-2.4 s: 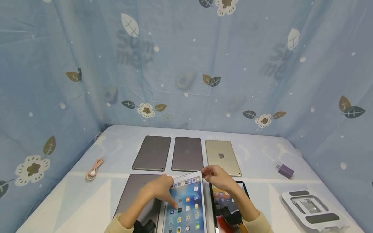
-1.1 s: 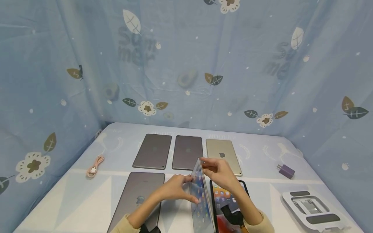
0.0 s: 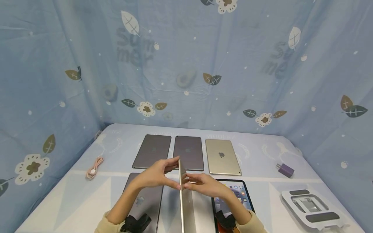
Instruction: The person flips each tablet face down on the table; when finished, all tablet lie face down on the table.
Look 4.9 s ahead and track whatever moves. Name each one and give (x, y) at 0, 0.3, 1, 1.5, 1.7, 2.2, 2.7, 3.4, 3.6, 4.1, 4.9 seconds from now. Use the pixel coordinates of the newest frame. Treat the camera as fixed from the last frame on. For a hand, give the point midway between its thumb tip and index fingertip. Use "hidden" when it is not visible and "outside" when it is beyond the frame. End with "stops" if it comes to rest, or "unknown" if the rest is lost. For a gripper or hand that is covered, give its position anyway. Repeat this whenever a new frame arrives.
gold tablet with white bezel: (182, 201) (180, 202) (185, 204) stops
left hand: (179, 171) (174, 172) (171, 179) (171, 185) (171, 184) (174, 178) (172, 190) (171, 190) (172, 190) (199, 192) (213, 196)
right hand: (182, 180) (181, 185) (187, 186) (194, 193) (194, 193) (194, 196) (198, 202) (199, 205) (198, 205) (204, 191) (237, 189)

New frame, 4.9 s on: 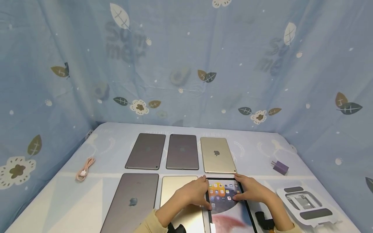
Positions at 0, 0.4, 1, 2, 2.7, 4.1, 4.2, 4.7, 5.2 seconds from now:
gray tablet with black bezel: (229, 206) (229, 206) (228, 207) (237, 204) (246, 202) (223, 196) (221, 196) (219, 201) (228, 202)
left hand: (208, 196) (208, 196) (207, 198) (215, 201) (231, 203) (219, 173) (217, 174) (209, 179) (211, 185)
right hand: (232, 188) (234, 189) (237, 182) (243, 173) (250, 171) (224, 185) (224, 186) (224, 187) (230, 190)

